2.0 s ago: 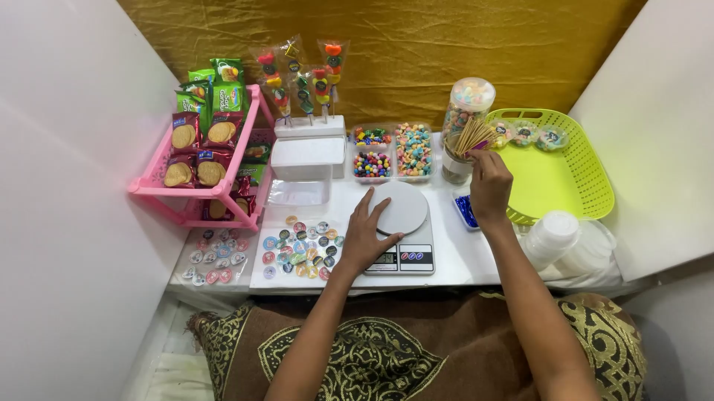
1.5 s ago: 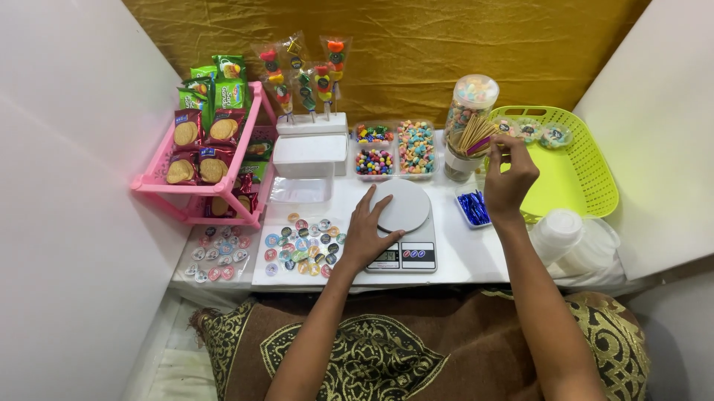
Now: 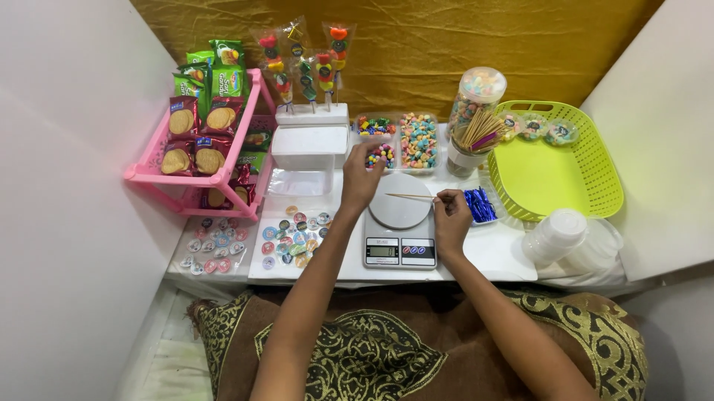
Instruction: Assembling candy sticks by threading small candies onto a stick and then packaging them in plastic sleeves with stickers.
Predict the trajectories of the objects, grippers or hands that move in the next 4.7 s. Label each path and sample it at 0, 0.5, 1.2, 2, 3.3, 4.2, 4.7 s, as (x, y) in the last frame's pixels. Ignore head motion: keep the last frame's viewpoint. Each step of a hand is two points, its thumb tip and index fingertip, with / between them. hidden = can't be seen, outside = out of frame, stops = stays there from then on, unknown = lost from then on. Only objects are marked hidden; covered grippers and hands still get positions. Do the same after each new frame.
wooden skewer: (422, 197) (419, 196) (417, 195) (414, 192) (446, 191) (414, 199) (414, 198)
green cube candy: hidden hidden hidden hidden (389, 136) (373, 191) (372, 191)
left hand: (385, 159)/(381, 144) (372, 128)/(377, 124) (377, 131)/(383, 118) (385, 129)/(388, 123) (383, 152)/(393, 138) (373, 193)/(378, 181) (373, 193)/(377, 183)

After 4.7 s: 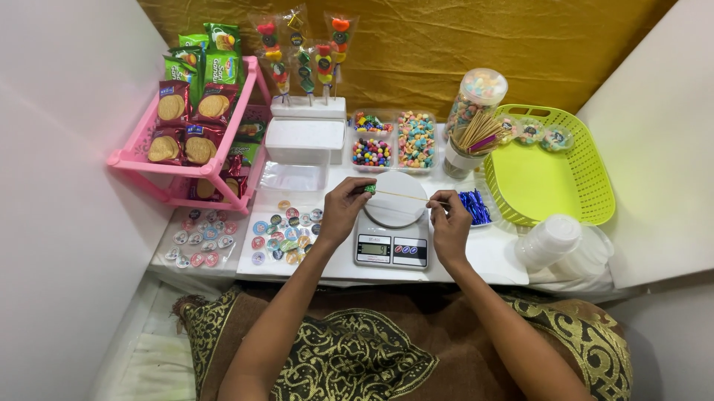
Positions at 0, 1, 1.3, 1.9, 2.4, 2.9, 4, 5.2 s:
wooden skewer: (411, 198) (401, 203) (401, 206) (402, 209) (407, 214) (404, 217) (404, 212) (402, 212)
green cube candy: (369, 189) (384, 202) (386, 205) (390, 209) (401, 210) (397, 214) (399, 207) (397, 207)
left hand: (370, 191)/(374, 181) (385, 208)/(388, 194) (388, 209)/(392, 197) (391, 212)/(396, 200) (395, 214)/(397, 197) (384, 204)/(386, 190) (359, 126)/(365, 123) (353, 122)/(360, 121)
right hand: (435, 200)/(431, 202) (423, 200)/(420, 204) (416, 204)/(415, 205) (408, 204)/(410, 202) (405, 211)/(402, 205) (400, 218)/(396, 216) (401, 209)/(397, 209) (400, 210)/(395, 210)

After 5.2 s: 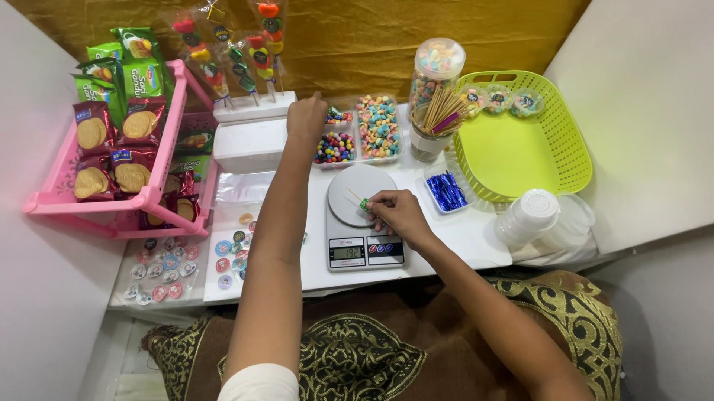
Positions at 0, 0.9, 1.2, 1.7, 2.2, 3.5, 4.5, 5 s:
wooden skewer: (370, 208) (383, 201) (384, 207) (384, 209) (384, 209) (380, 206) (378, 211) (385, 210)
green cube candy: (365, 204) (378, 196) (379, 201) (378, 203) (379, 203) (376, 202) (376, 206) (382, 206)
yellow cube candy: hidden (353, 162) (355, 177) (355, 179) (362, 186) (371, 193) (371, 196) (376, 197)
left hand: (311, 115)/(318, 112) (353, 169)/(362, 153) (356, 185)/(359, 166) (356, 186)/(359, 167) (362, 193)/(366, 176) (367, 196)/(359, 184) (369, 198)/(366, 194) (357, 191)/(356, 188)
right hand: (368, 207)/(363, 207) (380, 199)/(376, 199) (381, 204)/(377, 204) (381, 205)/(376, 206) (381, 205)/(377, 206) (380, 202)/(375, 203) stops

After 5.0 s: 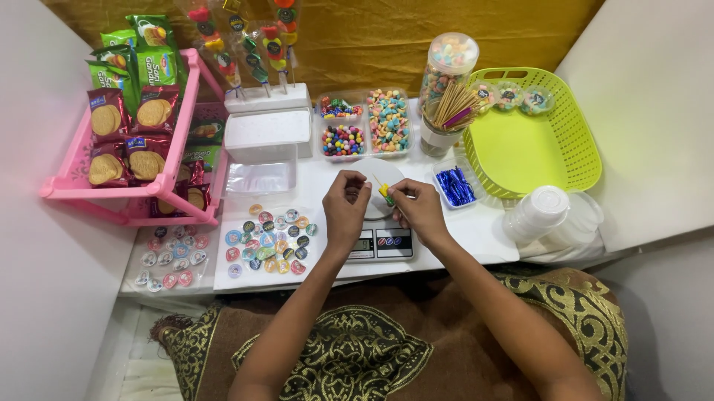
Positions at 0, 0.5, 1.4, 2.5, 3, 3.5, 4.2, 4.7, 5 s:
left hand: (366, 184)/(365, 180) (347, 171)/(350, 168) (323, 105)/(326, 104) (331, 106)/(329, 103) (333, 98)/(328, 97) (326, 101)/(328, 99) (329, 99)/(332, 99) (341, 85)/(338, 81) (354, 115)/(359, 109)

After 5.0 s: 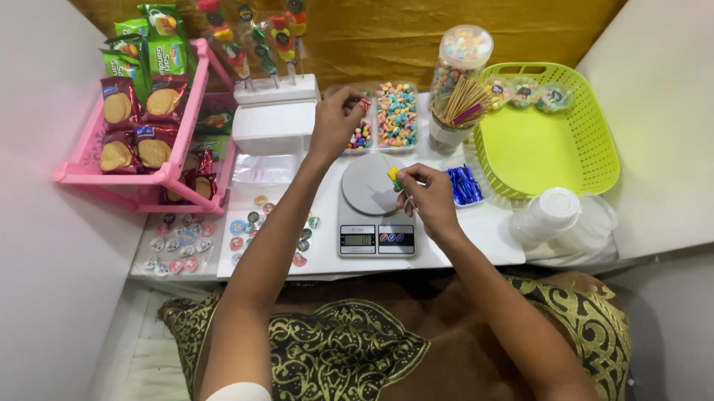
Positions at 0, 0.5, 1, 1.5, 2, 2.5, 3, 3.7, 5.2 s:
green cube candy: (398, 185) (401, 190) (401, 192) (399, 196) (397, 196) (401, 198) (401, 196) (400, 194) (392, 199)
yellow cube candy: (394, 174) (396, 178) (394, 182) (391, 186) (389, 186) (394, 189) (395, 188) (394, 185) (386, 191)
red cube candy: (364, 102) (380, 157) (376, 163) (376, 170) (383, 179) (387, 181) (388, 179) (387, 178) (379, 183)
left hand: (359, 107)/(365, 101) (376, 157)/(386, 146) (370, 163)/(382, 152) (369, 170)/(380, 158) (377, 178)/(388, 165) (382, 183)/(390, 168) (378, 181)/(369, 147) (353, 153)/(346, 136) (334, 104)/(337, 94)
right hand: (399, 175)/(394, 179) (400, 179)/(395, 183) (401, 185)/(394, 188) (400, 190)/(394, 192) (399, 190)/(392, 192) (396, 186)/(390, 185) (395, 188)/(392, 183) (396, 185)/(393, 182) (387, 188)/(384, 189)

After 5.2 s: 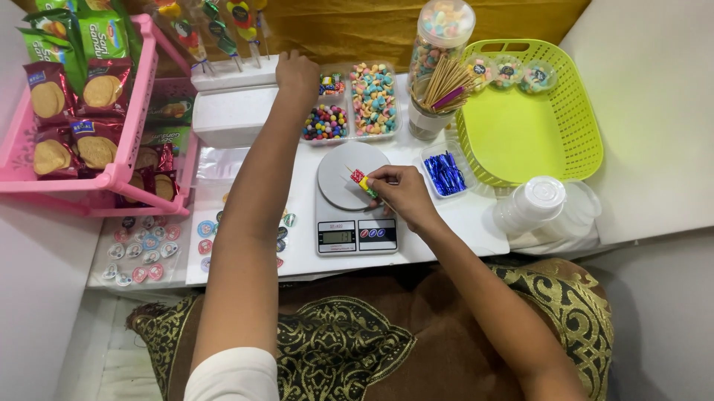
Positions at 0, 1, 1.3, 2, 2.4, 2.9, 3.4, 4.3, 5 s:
wooden skewer: (375, 196) (373, 200) (367, 207) (365, 209) (365, 208) (363, 208) (362, 208) (365, 207) (367, 195)
green cube candy: (371, 193) (370, 197) (365, 206) (364, 208) (363, 207) (361, 207) (361, 207) (364, 206) (366, 194)
yellow cube candy: (365, 184) (363, 188) (357, 198) (355, 200) (355, 199) (354, 200) (353, 198) (355, 199) (355, 192)
red cube candy: (357, 176) (354, 180) (348, 191) (346, 193) (346, 192) (345, 193) (344, 192) (346, 194) (344, 187)
orange cube candy: hidden (315, 170) (322, 178) (324, 178) (329, 180) stops
left hand: (306, 87)/(310, 76) (316, 178)/(322, 159) (324, 181)/(330, 166) (328, 182)/(326, 168) (334, 188)/(329, 170) (325, 183)/(327, 171) (334, 188)/(335, 178) (338, 192)/(334, 179) (336, 189)/(330, 176)
right hand: (365, 181)/(363, 182) (365, 187)/(361, 184) (359, 197)/(356, 194) (358, 199)/(353, 197) (357, 199)/(353, 195) (355, 199)/(351, 196) (355, 200)/(352, 196) (359, 191)/(355, 192) (361, 199)/(357, 183)

